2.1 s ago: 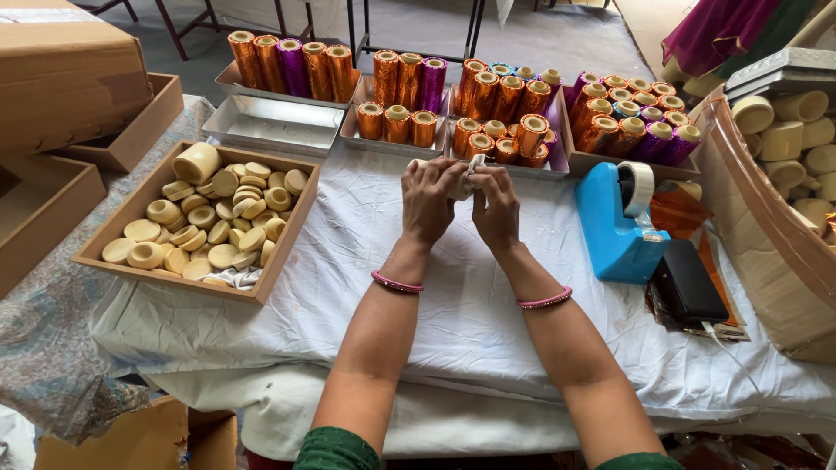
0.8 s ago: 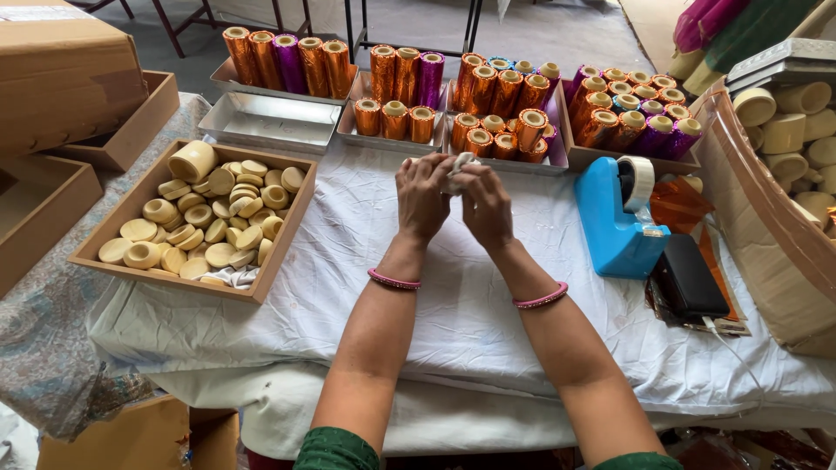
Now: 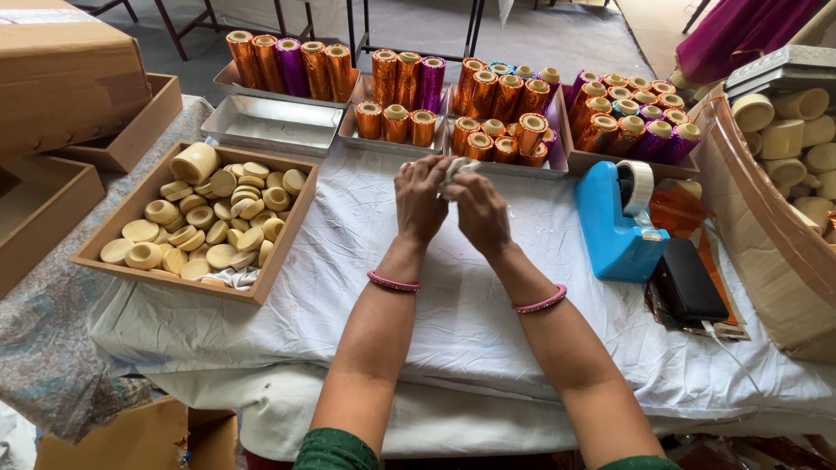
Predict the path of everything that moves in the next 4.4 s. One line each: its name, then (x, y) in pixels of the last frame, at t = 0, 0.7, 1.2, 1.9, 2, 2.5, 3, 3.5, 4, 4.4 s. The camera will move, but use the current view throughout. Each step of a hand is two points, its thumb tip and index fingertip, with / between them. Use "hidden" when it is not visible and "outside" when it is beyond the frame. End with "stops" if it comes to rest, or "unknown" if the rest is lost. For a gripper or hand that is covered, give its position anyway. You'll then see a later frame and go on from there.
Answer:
small white cloth: (458, 171) (467, 168) (456, 172) (476, 169) (470, 168) stops
left hand: (447, 180)/(451, 156) (459, 187)/(459, 160) (448, 183)/(448, 157) (463, 191)/(457, 156) (464, 191)/(456, 156) (460, 190)/(457, 163) (463, 193)/(456, 162) (469, 192)/(458, 160) (469, 192)/(458, 158) (461, 190)/(459, 161)
right hand: (459, 188)/(455, 184) (469, 182)/(464, 177) (453, 191)/(446, 186) (475, 181)/(471, 173) (476, 183)/(471, 173) (469, 184)/(464, 177) (465, 181)/(464, 179) (472, 183)/(467, 174) (476, 181)/(470, 175) (468, 183)/(463, 179)

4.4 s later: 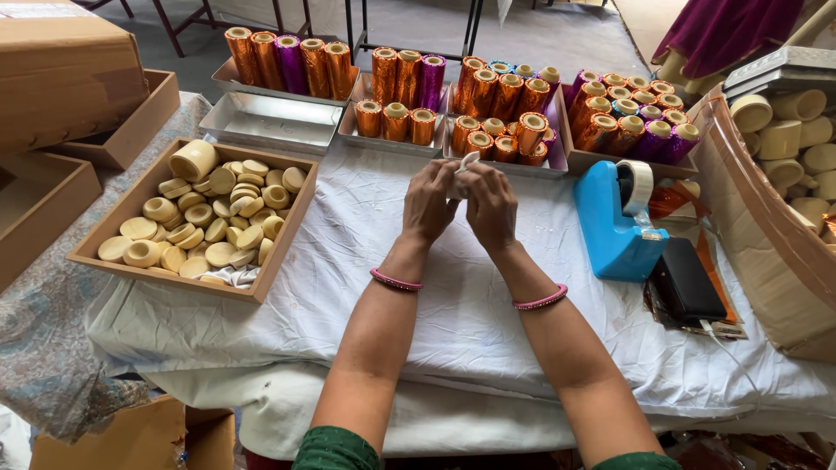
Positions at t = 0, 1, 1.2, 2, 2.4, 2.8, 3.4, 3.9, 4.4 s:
pale wooden cylinder: (457, 183) (450, 176) (455, 176) (452, 174) (451, 171) (429, 171) (430, 170) (440, 164) (427, 161)
small white cloth: (466, 164) (457, 173) (460, 172) (462, 163) (471, 183) (452, 179) (448, 189) (449, 185) (455, 212)
left hand: (460, 191)/(458, 162) (458, 186)/(446, 156) (460, 189)/(453, 158) (471, 188)/(450, 157) (463, 194)/(440, 151) (425, 164)/(421, 149) (422, 156)/(417, 147) (425, 153)/(421, 148) (414, 153)/(396, 153)
right hand: (467, 183)/(462, 180) (452, 190)/(448, 181) (456, 191)/(452, 187) (466, 182)/(466, 171) (473, 182)/(469, 175) (455, 185)/(464, 175) (448, 193)/(455, 179) (444, 195)/(441, 186) (454, 181)/(461, 173)

